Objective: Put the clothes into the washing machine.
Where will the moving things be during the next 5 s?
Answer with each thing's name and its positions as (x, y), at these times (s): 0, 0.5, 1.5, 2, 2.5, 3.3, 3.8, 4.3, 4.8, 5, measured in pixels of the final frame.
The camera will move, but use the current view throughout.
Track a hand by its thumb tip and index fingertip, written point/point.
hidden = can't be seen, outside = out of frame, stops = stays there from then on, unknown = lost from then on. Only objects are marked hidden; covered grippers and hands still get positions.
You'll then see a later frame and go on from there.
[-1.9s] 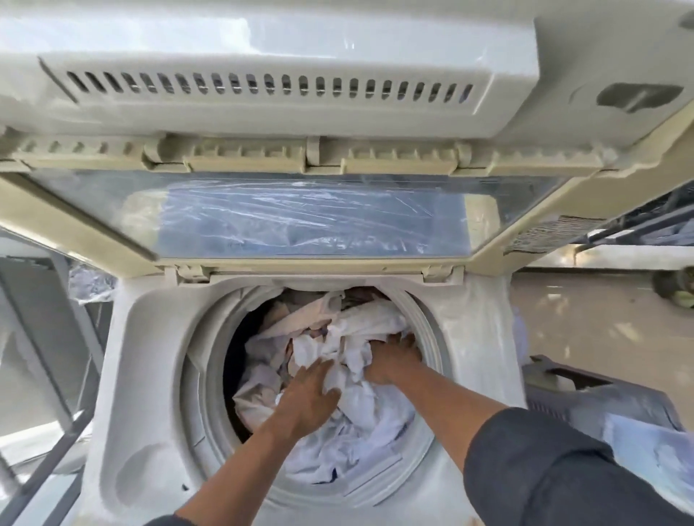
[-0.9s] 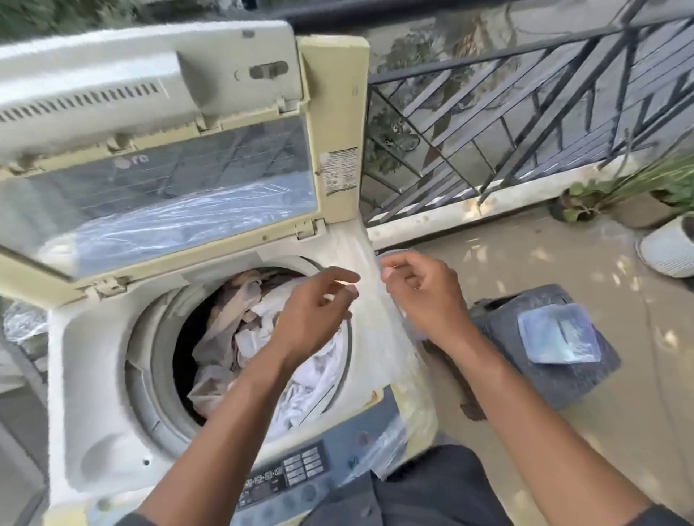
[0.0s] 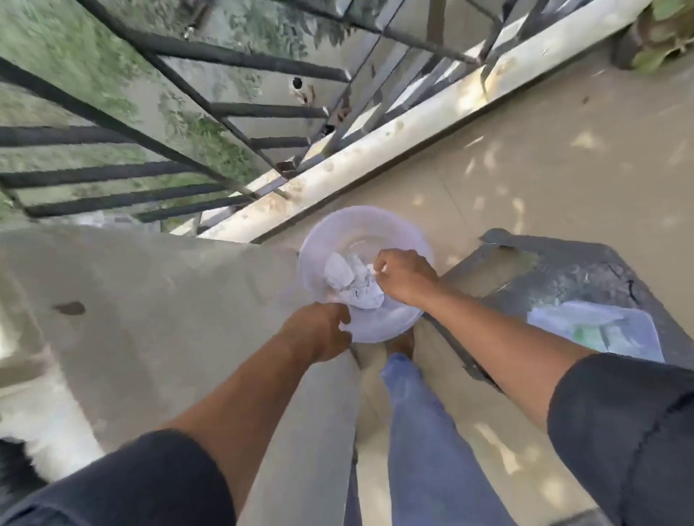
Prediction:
white cloth: (354, 281) (350, 275) (340, 284) (350, 344) outside hidden outside outside (65, 459) (68, 456)
left hand: (347, 332)/(347, 316) (342, 297)/(341, 292) (352, 311)/(341, 293) (257, 362)/(305, 330) unknown
right hand: (380, 274)/(374, 275) (360, 285)/(359, 272) (339, 281)/(337, 261) (448, 351)/(442, 319) (346, 390)/(316, 445) unknown

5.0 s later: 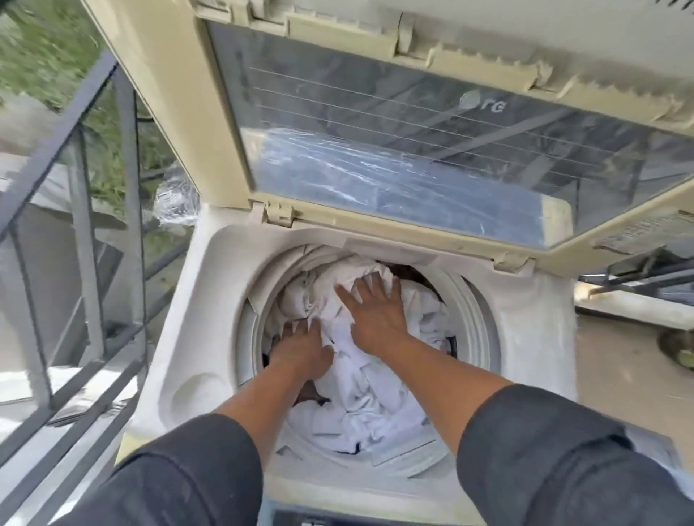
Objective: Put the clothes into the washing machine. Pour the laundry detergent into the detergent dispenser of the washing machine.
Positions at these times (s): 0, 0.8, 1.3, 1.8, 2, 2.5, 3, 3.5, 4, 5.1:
white cloth: (342, 309) (372, 343) stops
gray detergent dispenser drawer: (388, 252) (388, 252) (386, 251) (388, 262) (387, 268) (395, 268) stops
clear plastic detergent container: (671, 503) (671, 503) (671, 503) (671, 503) (671, 503) (671, 503) (671, 503) (671, 503) (667, 496) (660, 460)
left hand: (328, 345)/(313, 317) (367, 287)/(375, 293) (348, 248)/(361, 258) (358, 249)/(368, 271) (355, 265)/(366, 281) (370, 314)/(376, 317) (499, 355)/(499, 352) outside outside outside
right hand: (353, 321)/(342, 284) (384, 294)/(380, 289) (416, 268)/(403, 262) (433, 269)/(409, 282) (426, 283)/(403, 291) (431, 315)/(411, 323) (534, 349)/(520, 349) outside outside outside

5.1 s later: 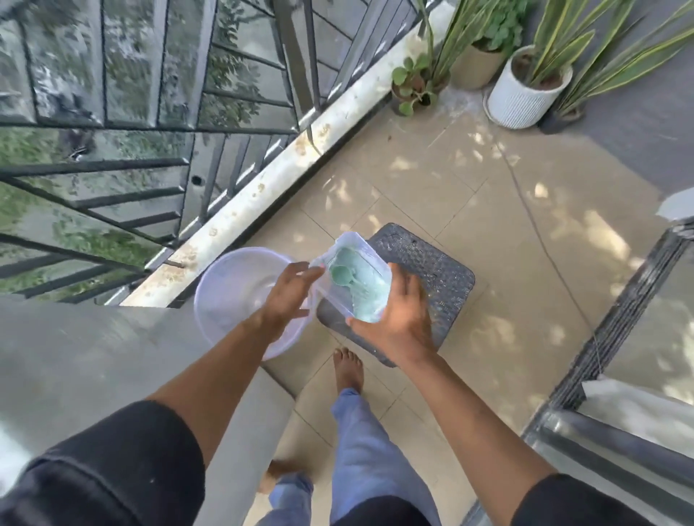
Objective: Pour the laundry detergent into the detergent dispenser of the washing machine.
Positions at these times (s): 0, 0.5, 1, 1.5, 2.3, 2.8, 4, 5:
clear plastic detergent container: (354, 280) (249, 323) outside outside outside outside outside outside
small green scoop: (345, 274) (345, 274) (345, 274) (29, 438) outside outside (77, 482) (85, 454)
left hand: (328, 263)/(320, 267) (148, 361)/(173, 308) outside outside outside outside outside outside
right hand: (349, 322)/(391, 269) (227, 438)/(273, 291) outside outside outside outside outside outside

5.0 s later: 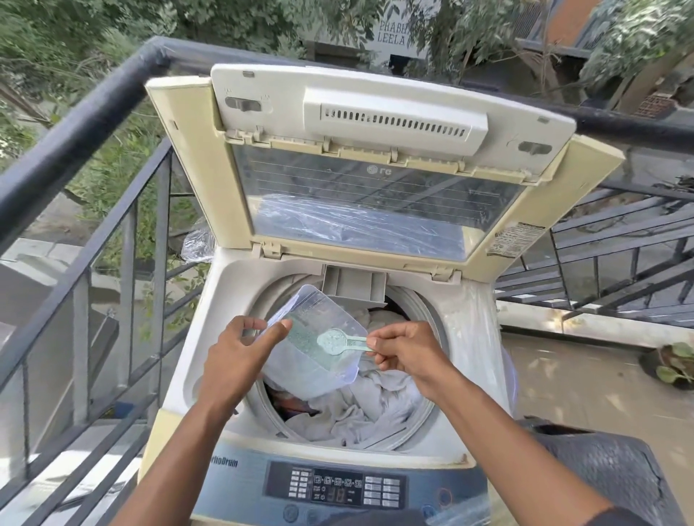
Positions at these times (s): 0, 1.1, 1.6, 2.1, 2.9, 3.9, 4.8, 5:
clear plastic detergent container: (312, 343) (305, 342) (309, 346) (308, 348) (315, 348) (320, 364) (313, 345) (314, 335)
small green scoop: (336, 343) (337, 280) (342, 278) (353, 284) (377, 286) (317, 338) (333, 355) (342, 329)
left hand: (287, 321)/(270, 327) (282, 325)/(264, 328) (289, 329)/(269, 333) (291, 331)/(269, 334) (299, 331)/(276, 331) (306, 339)/(291, 330) (300, 322)/(269, 328) (296, 315)/(269, 326)
right hand: (368, 347)/(369, 344) (359, 281)/(355, 281) (359, 279)/(356, 277) (371, 287)/(366, 288) (406, 303)/(398, 302) (358, 352)/(344, 356) (363, 347)/(359, 345) (375, 333)/(373, 330)

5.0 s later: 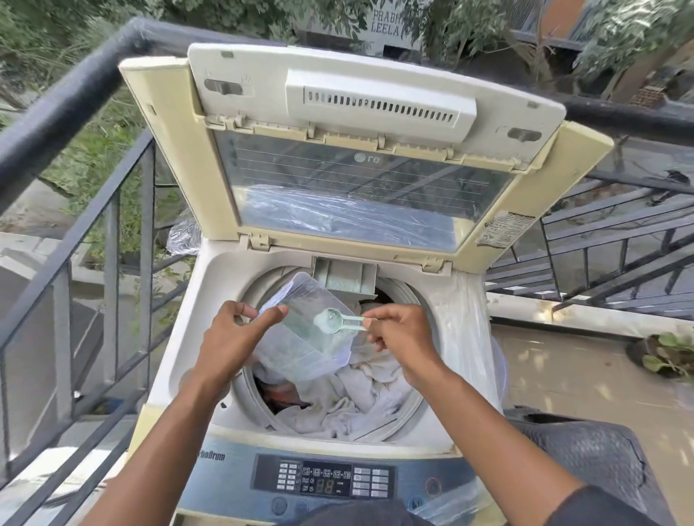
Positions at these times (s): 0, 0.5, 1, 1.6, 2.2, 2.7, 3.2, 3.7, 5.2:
clear plastic detergent container: (304, 328) (302, 327) (302, 331) (302, 331) (305, 329) (302, 328) (308, 340) (330, 337) (635, 450)
small green scoop: (332, 321) (348, 271) (351, 273) (370, 276) (367, 272) (345, 272) (329, 329) outside outside
left hand: (284, 307)/(258, 318) (279, 308)/(255, 318) (279, 311)/(253, 317) (280, 312)/(253, 317) (283, 311)/(257, 317) (274, 310)/(249, 316) (277, 327)/(266, 322) (285, 332)/(290, 340) (676, 462)/(665, 427)
right hand: (366, 325)/(363, 322) (376, 284)/(374, 279) (373, 276)/(367, 271) (392, 280)/(385, 272) (381, 280)/(376, 284) (367, 286)/(359, 285) (345, 336)/(341, 328) (382, 343)/(393, 314) outside

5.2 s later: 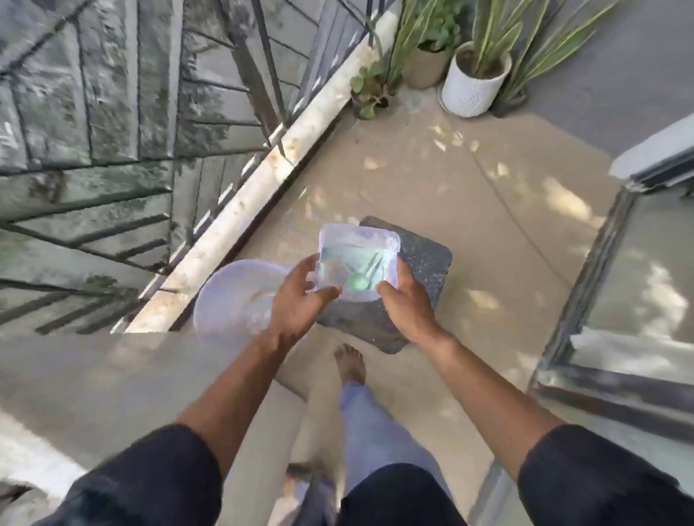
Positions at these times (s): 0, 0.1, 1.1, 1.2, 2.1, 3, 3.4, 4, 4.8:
clear plastic detergent container: (357, 261) (370, 259) (394, 273) (392, 272) (384, 283) stops
left hand: (341, 287)/(324, 257) (352, 286)/(342, 257) (355, 275)/(350, 270) (337, 285)/(334, 276) outside outside outside outside outside
right hand: (382, 284)/(388, 269) (388, 280)/(399, 260) (412, 277)/(428, 263) (399, 272)/(412, 259) outside outside outside outside outside

